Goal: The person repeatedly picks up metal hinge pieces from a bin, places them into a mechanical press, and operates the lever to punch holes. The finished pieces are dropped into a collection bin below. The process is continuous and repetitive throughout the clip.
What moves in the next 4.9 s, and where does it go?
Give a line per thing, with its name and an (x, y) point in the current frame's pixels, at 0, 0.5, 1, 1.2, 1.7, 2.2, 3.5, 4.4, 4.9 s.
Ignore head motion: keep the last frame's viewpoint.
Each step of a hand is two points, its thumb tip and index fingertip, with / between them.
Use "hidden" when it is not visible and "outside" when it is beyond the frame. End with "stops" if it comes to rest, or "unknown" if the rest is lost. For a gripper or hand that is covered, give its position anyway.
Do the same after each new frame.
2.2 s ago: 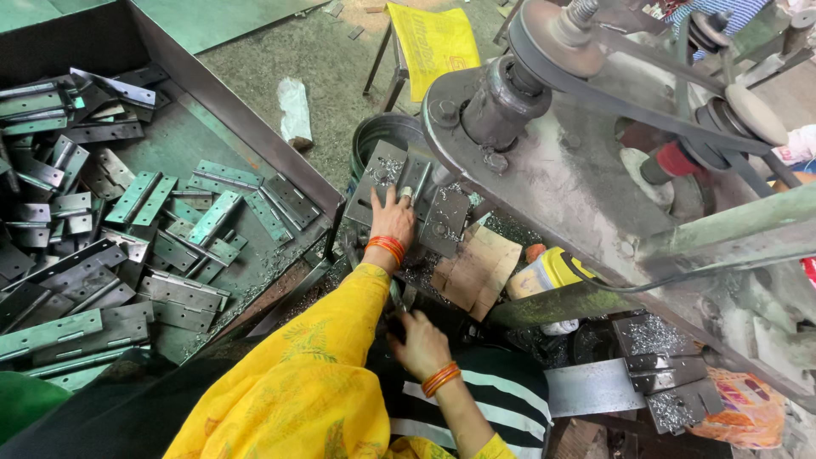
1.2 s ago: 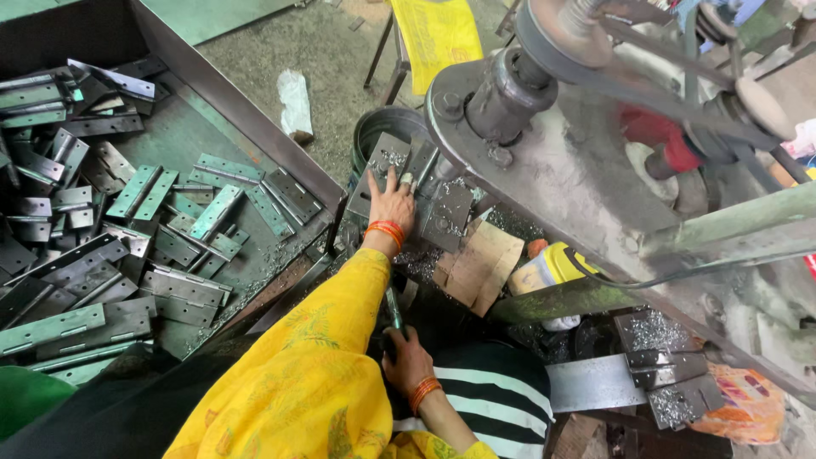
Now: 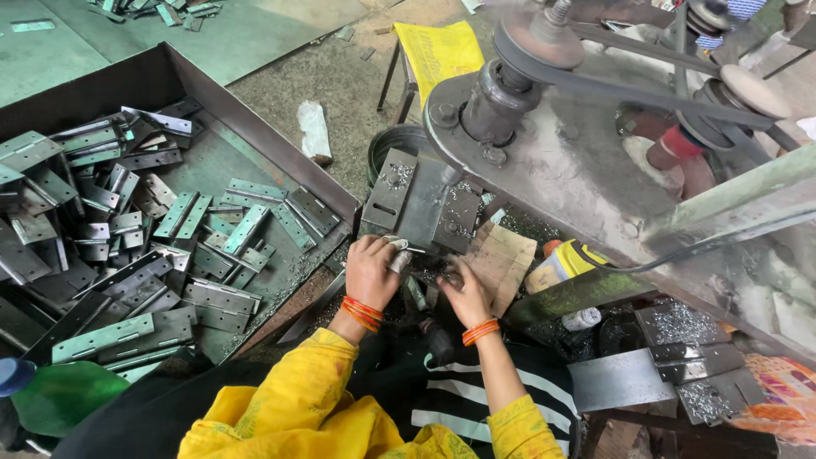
metal press lever with black grip: (418, 301) (418, 301) (408, 297) (407, 308) (407, 295) (408, 293) (405, 311) (400, 287) (400, 288)
steel hinge: (418, 254) (419, 230) (417, 211) (418, 207) (418, 199) (420, 194) (420, 176) (426, 180) (426, 180)
steel hinge: (217, 309) (217, 309) (217, 309) (217, 309) (217, 309) (217, 309) (217, 309) (211, 292) (222, 286)
left hand: (404, 258)/(398, 246) (394, 239)/(389, 209) (403, 244)/(409, 229) (401, 241)/(408, 225) (405, 225)/(407, 213) (407, 226)/(409, 216) (413, 208)/(413, 191) (266, 286)/(225, 286) (253, 291)/(213, 296)
right hand: (440, 281)/(450, 260) (430, 263)/(433, 250) (410, 341)/(415, 314) (401, 354)/(404, 328) (407, 335)/(413, 313) (408, 334)/(412, 310) (400, 358)/(400, 330) (410, 326)/(413, 305) (411, 326)/(413, 305)

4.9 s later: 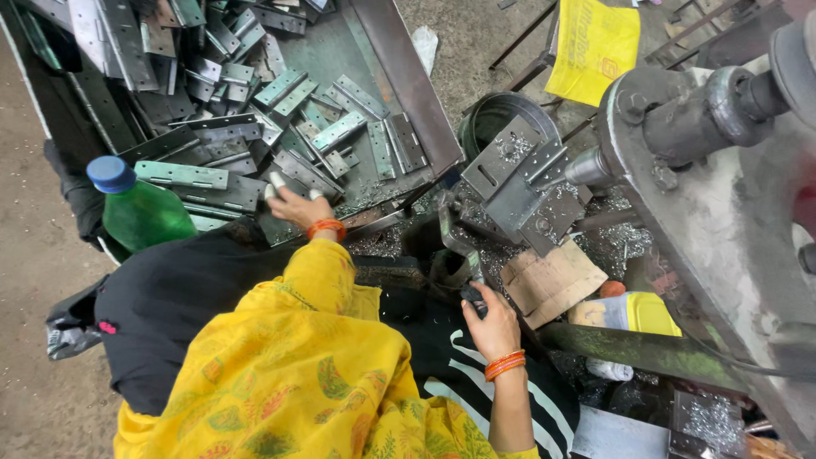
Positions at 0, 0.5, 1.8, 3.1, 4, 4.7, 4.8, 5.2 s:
metal press lever with black grip: (473, 261) (484, 261) (469, 282) (471, 274) (462, 282) (483, 270) (478, 275) (480, 280)
steel hinge: (301, 180) (303, 171) (556, 190) (547, 174) (560, 164) (532, 214) (529, 219) (523, 243)
left hand: (316, 194)/(278, 182) (315, 183)/(277, 166) (493, 228)/(516, 202) (507, 199)/(510, 186) (513, 190)/(516, 175) (470, 239)/(476, 225) (471, 235)/(477, 222) (481, 224)/(484, 213)
right hand: (466, 302)/(474, 283) (461, 300)/(470, 282) (433, 327)/(448, 300) (444, 311)/(457, 296) (431, 324)/(442, 303) (458, 301)/(468, 284) (454, 302)/(465, 285) (481, 275)/(496, 262)

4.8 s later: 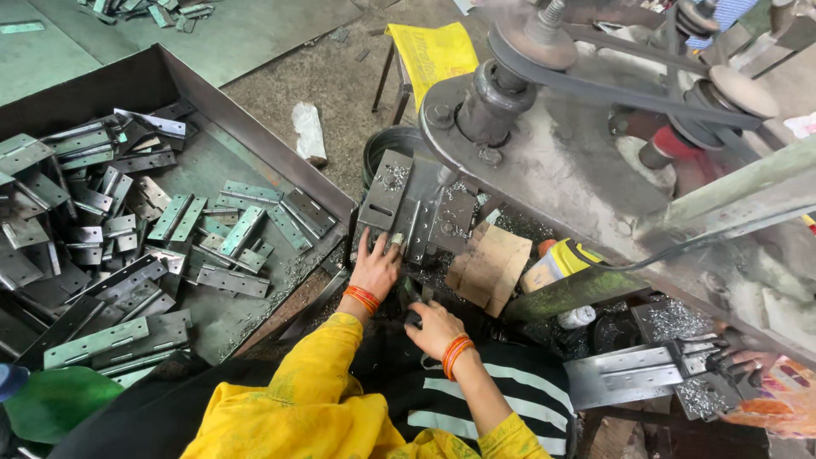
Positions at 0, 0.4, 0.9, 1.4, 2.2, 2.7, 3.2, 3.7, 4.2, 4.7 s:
steel hinge: (416, 229) (416, 250) (431, 227) (414, 212) (418, 209) (415, 210) (415, 202) (415, 189) stops
left hand: (397, 262)/(398, 249) (392, 250)/(389, 239) (395, 228)/(389, 196) (407, 249)/(402, 233) (405, 245)/(405, 231) (404, 243)/(405, 226) (404, 232)/(402, 221) (405, 228)/(403, 220) (413, 224)/(411, 215) (409, 230)/(406, 222)
right hand: (407, 326)/(412, 307) (421, 292)/(431, 274) (451, 254)/(454, 246) (414, 314)/(420, 290) (410, 338)/(415, 311) (403, 353)/(403, 328) (413, 319)/(416, 297) (403, 348)/(402, 322) (402, 343)/(405, 322) (405, 339)/(409, 315)

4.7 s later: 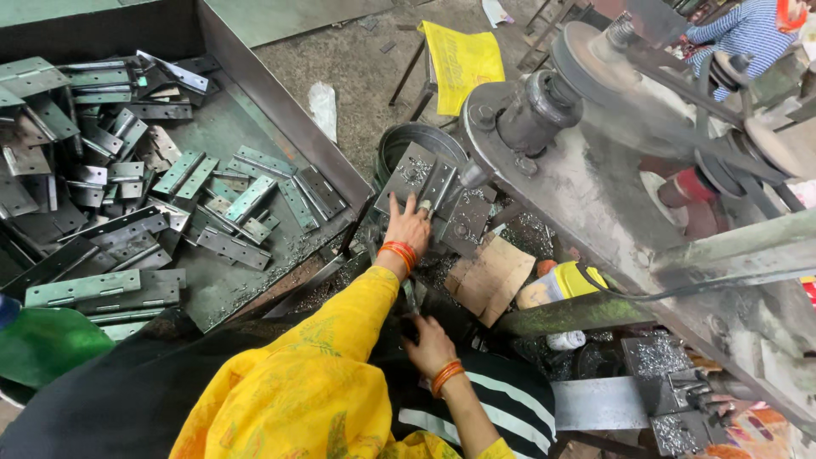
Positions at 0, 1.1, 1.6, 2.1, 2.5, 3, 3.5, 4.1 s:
metal press lever with black grip: (409, 293) (406, 275) (412, 276) (412, 270) (410, 272) (410, 271) (413, 274) (420, 275)
steel hinge: (233, 249) (233, 249) (233, 249) (230, 223) (226, 218) (219, 228) (214, 232) (232, 265)
left hand: (423, 227)/(420, 218) (321, 229)/(282, 180) (309, 254)/(311, 218) (262, 244)/(226, 228) (254, 246)/(232, 222) (249, 252)/(218, 239) (238, 249)/(205, 247) (226, 263)/(202, 269)
right hand: (404, 336)/(410, 313) (413, 312)/(418, 292) (423, 304)/(429, 284) (419, 308)/(424, 289) (417, 309)/(422, 291) (415, 308)/(420, 291) (417, 308)/(422, 289) (422, 311)/(428, 291)

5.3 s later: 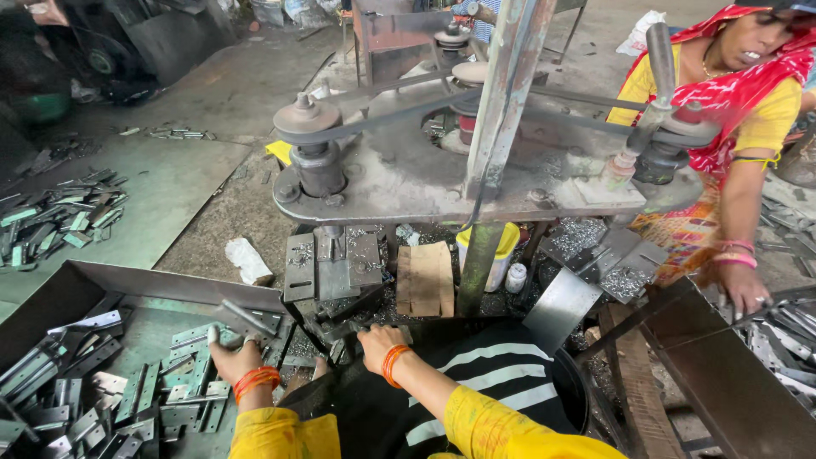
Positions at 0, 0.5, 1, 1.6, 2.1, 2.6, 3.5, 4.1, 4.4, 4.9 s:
metal press lever with black grip: (349, 331) (360, 317) (365, 320) (366, 322) (378, 341) (379, 345) (370, 321) (378, 310) stops
steel hinge: (245, 319) (308, 295) (351, 274) (357, 272) (353, 258) (355, 254) (335, 250) stops
left hand: (252, 338)/(216, 328) (301, 316)/(277, 292) (345, 293)/(335, 270) (359, 308)/(354, 291) (360, 298)/(351, 286) (356, 284)/(353, 276) (354, 315)/(349, 300) (344, 320)/(345, 317) (359, 316)/(361, 315) (388, 329)/(388, 329)
right hand: (370, 356)/(366, 342) (378, 350)/(374, 332) (382, 362)/(379, 339) (382, 365)/(383, 341) (400, 392)/(391, 365) (398, 392)/(390, 364) (364, 387)/(352, 370) (360, 372)/(364, 351) (383, 374)/(372, 364) (361, 377)/(354, 367)

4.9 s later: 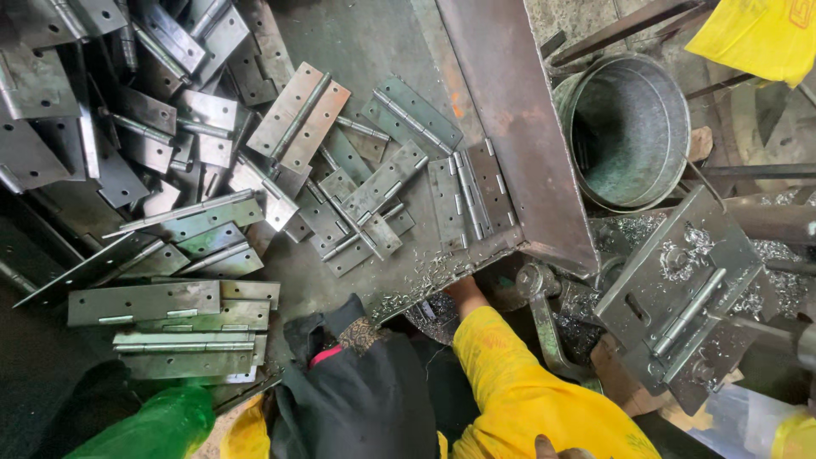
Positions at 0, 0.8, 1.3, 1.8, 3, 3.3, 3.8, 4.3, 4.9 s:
metal press lever with black grip: (570, 370) (570, 370) (570, 370) (605, 404) (588, 384) (592, 392) (549, 334) (522, 342) (516, 346)
steel hinge: (687, 312) (687, 312) (687, 312) (687, 312) (687, 312) (687, 312) (653, 252) (666, 248) (680, 248)
left hand: outside/(593, 454) (567, 449)/(545, 415) (560, 401)/(555, 391) (541, 330)/(555, 300) (569, 314)/(571, 291) (568, 306)/(576, 281) (574, 287)/(584, 252) (585, 278)/(602, 242) (586, 282)/(607, 249)
right hand: (421, 261)/(421, 238) (453, 242)/(456, 234) (481, 304)/(468, 288) outside/(637, 458) outside/(622, 437) outside (536, 386)/(558, 380) (500, 398)/(525, 385) (484, 403)/(530, 368)

